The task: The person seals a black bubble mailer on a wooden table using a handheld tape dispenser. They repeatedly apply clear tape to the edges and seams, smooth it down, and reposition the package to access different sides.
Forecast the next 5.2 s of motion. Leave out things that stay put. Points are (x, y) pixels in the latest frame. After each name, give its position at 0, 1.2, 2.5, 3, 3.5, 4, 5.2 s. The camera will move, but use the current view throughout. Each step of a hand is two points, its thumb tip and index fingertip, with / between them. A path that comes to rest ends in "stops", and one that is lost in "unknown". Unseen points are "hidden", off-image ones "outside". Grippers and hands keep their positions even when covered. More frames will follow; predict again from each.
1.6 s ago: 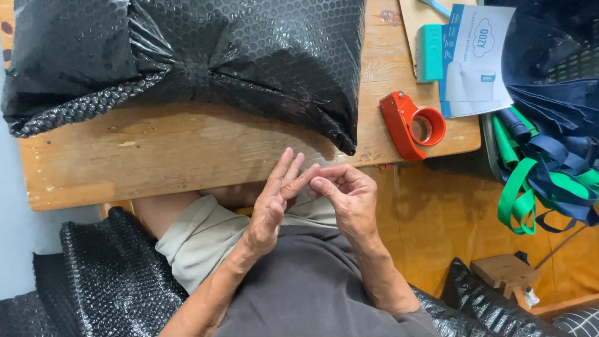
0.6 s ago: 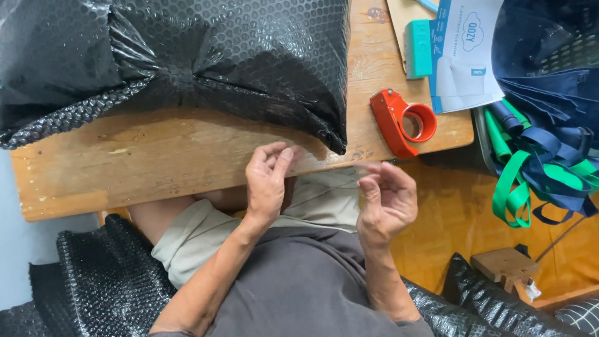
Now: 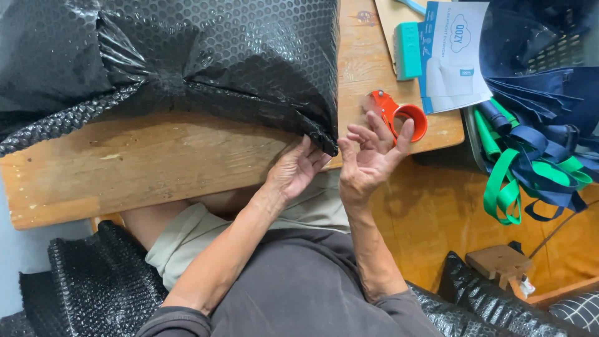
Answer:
piece of clear tape: (344, 140) (330, 133) (327, 129) (328, 131) (330, 129) (333, 129) (330, 123)
left hand: (309, 138)/(315, 134) (329, 137)/(319, 132) (330, 139)/(314, 140) (328, 138)/(314, 138) (337, 145)/(317, 133) (330, 135)/(321, 131) (331, 135)/(320, 129)
right hand: (340, 137)/(416, 125) (328, 120)/(399, 106) (325, 132)/(368, 116) (321, 133)/(364, 121) (322, 130)/(356, 117) (320, 128)/(338, 117) (329, 126)/(331, 125)

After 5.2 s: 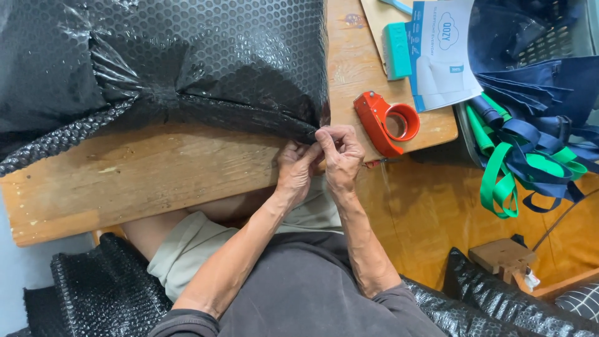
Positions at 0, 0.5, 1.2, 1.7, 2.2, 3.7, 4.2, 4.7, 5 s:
black bubble-wrap package: (164, 64) (166, 59) (172, 51) (174, 49) (178, 52) (174, 51) (178, 51) stops
left hand: (325, 138)/(314, 133) (323, 140)/(314, 135) (333, 125)/(304, 125) (328, 117)/(313, 130) (329, 116)/(314, 121) (299, 136)/(304, 146) (301, 137)/(306, 144) (304, 135)/(310, 141) (300, 138)/(301, 144)
right hand: (322, 130)/(324, 129) (327, 124)/(327, 126) (321, 129)/(317, 130) (325, 128)/(316, 137) (318, 142)/(337, 126) (312, 134)/(324, 119) (322, 138)/(331, 125) (318, 141)/(333, 129) (314, 138)/(331, 125)

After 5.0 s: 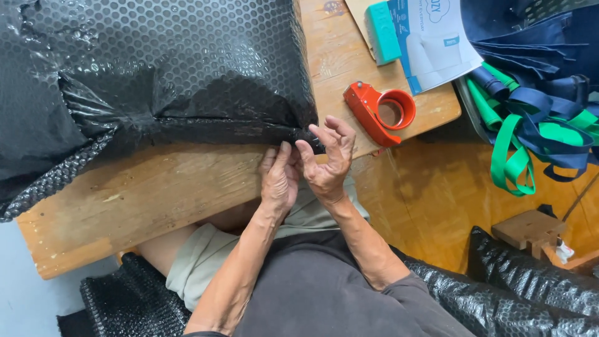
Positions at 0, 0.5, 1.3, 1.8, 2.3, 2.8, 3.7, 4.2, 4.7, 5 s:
black bubble-wrap package: (148, 75) (140, 73) (135, 73) (134, 91) (119, 96) (110, 96) (126, 86) (140, 86) (155, 89) (153, 88)
left hand: (287, 142)/(289, 148) (249, 137)/(260, 136) (154, 208)/(137, 209) (166, 209)/(140, 216) (156, 231)/(154, 231) (151, 225)/(156, 227) (137, 218)/(142, 233) (131, 224)/(127, 219) (106, 228)/(104, 224) (104, 234)/(104, 225)
right hand: (298, 141)/(313, 126) (290, 140)/(316, 116) (333, 20)/outside (190, 186)/(176, 184) (152, 211)/(157, 209) (132, 223)/(121, 211) (141, 219)/(129, 209) (173, 215)/(161, 202) (355, 122)/(379, 107) (360, 125)/(378, 123)

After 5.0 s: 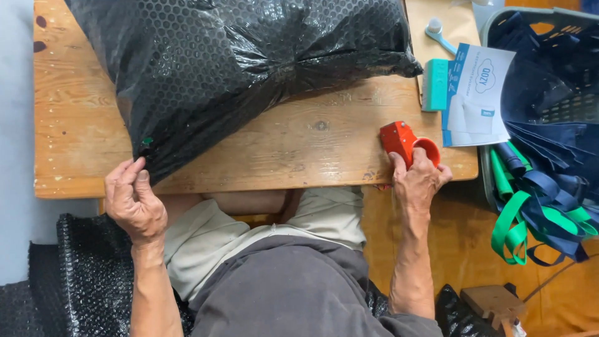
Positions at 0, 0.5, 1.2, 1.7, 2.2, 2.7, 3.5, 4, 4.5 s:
black bubble-wrap package: (241, 54) (236, 71) stops
red tape dispenser: (406, 145) (314, 203) (276, 220) (277, 217) (277, 218) (277, 218) (278, 223) stops
left hand: (139, 170)/(142, 161) (242, 190)/(249, 165) (256, 182)/(249, 167) (251, 179)/(241, 164) (256, 187)/(238, 168) (258, 193)/(247, 165) (252, 183)/(242, 163) (248, 180)/(236, 158) (248, 181)/(236, 160)
right hand: (393, 154)/(409, 158) (315, 211)/(316, 204) (270, 250)/(284, 228) (267, 250)/(278, 233) (272, 244)/(284, 227) (273, 244)/(284, 226) (278, 249)/(288, 232) stops

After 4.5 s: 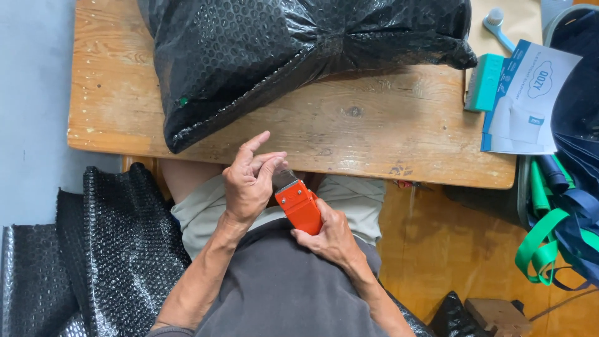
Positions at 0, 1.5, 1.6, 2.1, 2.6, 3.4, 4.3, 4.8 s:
black bubble-wrap package: (295, 43) (295, 43) (295, 43) (295, 43) (295, 43) (295, 43) (295, 43) (288, 22)
red tape dispenser: (299, 206) (307, 200) (311, 204) (323, 181) (443, 133) (437, 143) stops
piece of clear tape: (284, 176) hidden hidden hidden (334, 159) (317, 163) (360, 163) (322, 138)
left hand: (278, 158)/(268, 134) (305, 185)/(306, 166) (320, 213)/(319, 182) (346, 242)/(349, 237) (292, 159)/(303, 127) (282, 187)/(283, 139) (272, 113)/(240, 85) (255, 92)/(260, 91)
right hand: (295, 230)/(306, 216) (299, 221)/(310, 211) (299, 219)/(310, 209) (319, 206)/(312, 192) (420, 150)/(448, 148) (320, 166)/(319, 168) (367, 165)/(366, 168) (325, 142)/(334, 130)

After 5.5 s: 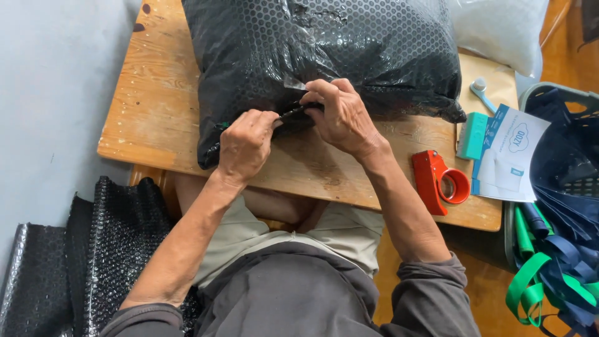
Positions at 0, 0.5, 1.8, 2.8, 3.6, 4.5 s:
black bubble-wrap package: (320, 61) (320, 61) (309, 55) (317, 56) stops
piece of clear tape: (294, 84) (299, 69) (265, 108) (270, 96) (266, 100) (272, 100)
left hand: (272, 120)/(275, 120) (269, 112)/(262, 111) (266, 111)/(263, 115) (268, 109)/(260, 118) (266, 109)/(252, 118) (246, 103)/(258, 91)
right hand: (308, 107)/(308, 86) (298, 107)/(314, 70) (266, 109)/(278, 106) (274, 101)/(295, 51) (252, 87)/(290, 56) (291, 91)/(290, 59)

